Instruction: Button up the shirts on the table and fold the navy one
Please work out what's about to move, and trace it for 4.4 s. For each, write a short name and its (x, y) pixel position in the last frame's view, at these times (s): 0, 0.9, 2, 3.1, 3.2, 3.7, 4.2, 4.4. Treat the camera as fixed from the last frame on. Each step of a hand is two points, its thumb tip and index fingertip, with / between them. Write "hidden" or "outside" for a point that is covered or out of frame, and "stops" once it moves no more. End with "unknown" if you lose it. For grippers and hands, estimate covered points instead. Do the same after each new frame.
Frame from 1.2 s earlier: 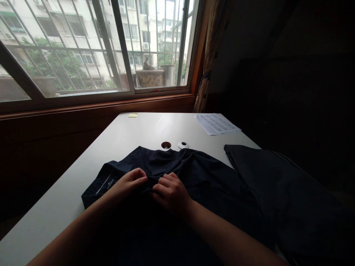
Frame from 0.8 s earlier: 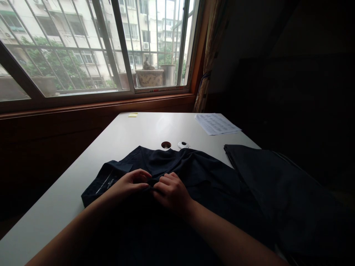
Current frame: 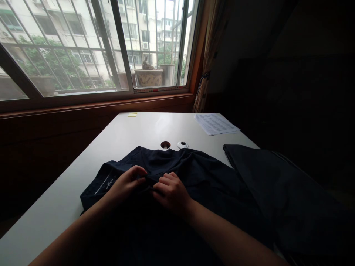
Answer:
left hand: (146, 179)/(146, 174) (139, 171)/(140, 170) (141, 172)/(144, 172) (151, 187)/(152, 190) (151, 185)/(152, 189) (162, 178)/(164, 175) (172, 186)/(168, 189) (172, 188)/(167, 191)
right hand: (152, 192)/(156, 192) (159, 187)/(159, 185) (168, 171)/(164, 172) (169, 172)/(166, 170) (169, 172)/(165, 170) (169, 172)/(165, 167) (173, 176)/(168, 168) (177, 182)/(173, 180)

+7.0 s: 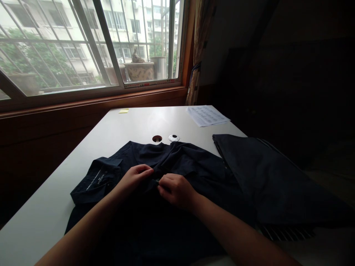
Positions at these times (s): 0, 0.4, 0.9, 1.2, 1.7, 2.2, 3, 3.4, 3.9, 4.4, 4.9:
left hand: (155, 171)/(153, 175) (155, 173)/(156, 168) (157, 178)/(154, 179) (157, 178)/(154, 178) (156, 176)/(154, 178) (155, 175)/(154, 176) (150, 165)/(149, 168) (149, 164)/(149, 168) (148, 163)/(149, 167) (152, 168)/(152, 171) (156, 176)/(154, 178)
right hand: (160, 188)/(162, 190) (160, 188)/(161, 189) (160, 188)/(162, 190) (160, 189)/(162, 191) (160, 190)/(162, 191) (161, 190)/(162, 192) (170, 173)/(170, 173) (172, 170)/(170, 170) (175, 165)/(174, 169) (175, 163)/(174, 168) (177, 163)/(178, 167)

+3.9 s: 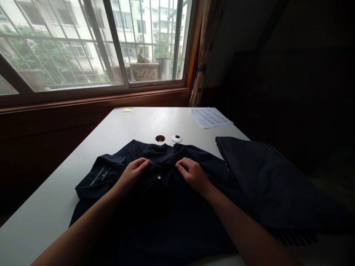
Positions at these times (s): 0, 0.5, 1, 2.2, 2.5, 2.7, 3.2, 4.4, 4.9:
left hand: (152, 161)/(152, 166) (155, 167)/(155, 170) (160, 175)/(157, 177) (171, 185)/(177, 180) (173, 185)/(177, 179) (174, 184)/(179, 182) (179, 182)/(179, 182) stops
right hand: (178, 165)/(177, 169) (178, 163)/(177, 168) (180, 164)/(181, 167) (183, 174)/(185, 178) (184, 175)/(186, 178) (184, 175)/(186, 178) (183, 168)/(185, 170) (181, 187)/(185, 189) (182, 187)/(186, 191)

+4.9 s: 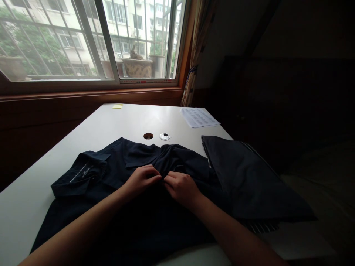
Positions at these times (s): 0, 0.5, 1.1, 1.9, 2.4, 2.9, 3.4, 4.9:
left hand: (161, 177)/(161, 179) (162, 177)/(160, 180) (162, 176)/(160, 180) (161, 176)/(159, 179) (156, 168)/(153, 172) (159, 173)/(155, 177) (150, 164)/(150, 164) (147, 174)/(144, 180)
right hand: (165, 183)/(168, 186) (164, 183)/(169, 187) (164, 184)/(168, 188) (165, 183)/(167, 187) (166, 187)/(165, 187) (165, 189)/(165, 189) (178, 170)/(176, 170) (180, 166)/(179, 167)

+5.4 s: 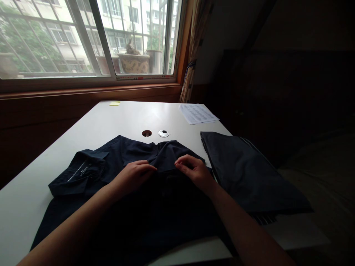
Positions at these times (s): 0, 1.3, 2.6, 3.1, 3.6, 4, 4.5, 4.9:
left hand: (153, 172)/(156, 173) (155, 175)/(155, 177) (165, 185)/(169, 179) (166, 179)/(167, 181) (163, 174)/(163, 178) (163, 175)/(162, 179) (164, 177)/(160, 183) (163, 177)/(159, 183)
right hand: (177, 166)/(176, 165) (176, 167)/(176, 167) (175, 167)/(175, 169) (179, 163)/(179, 165) (167, 183)/(171, 176) (167, 183)/(170, 183) (166, 183)/(168, 186) (165, 184)/(167, 187)

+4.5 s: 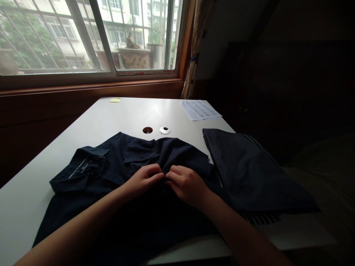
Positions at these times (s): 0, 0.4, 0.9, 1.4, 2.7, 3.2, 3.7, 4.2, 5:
left hand: (165, 175)/(161, 180) (164, 175)/(159, 181) (164, 176)/(158, 182) (161, 168)/(155, 175) (163, 174)/(161, 174) (159, 168)/(157, 171) (153, 162)/(153, 165) (143, 155)/(145, 157) (152, 179)/(152, 185)
right hand: (167, 181)/(169, 184) (166, 182)/(168, 185) (168, 183)/(169, 187) (172, 183)/(171, 182) (171, 171)/(171, 172) (178, 164)/(178, 166) (180, 180)/(179, 174) (186, 182)/(181, 176) (218, 156)/(211, 157)

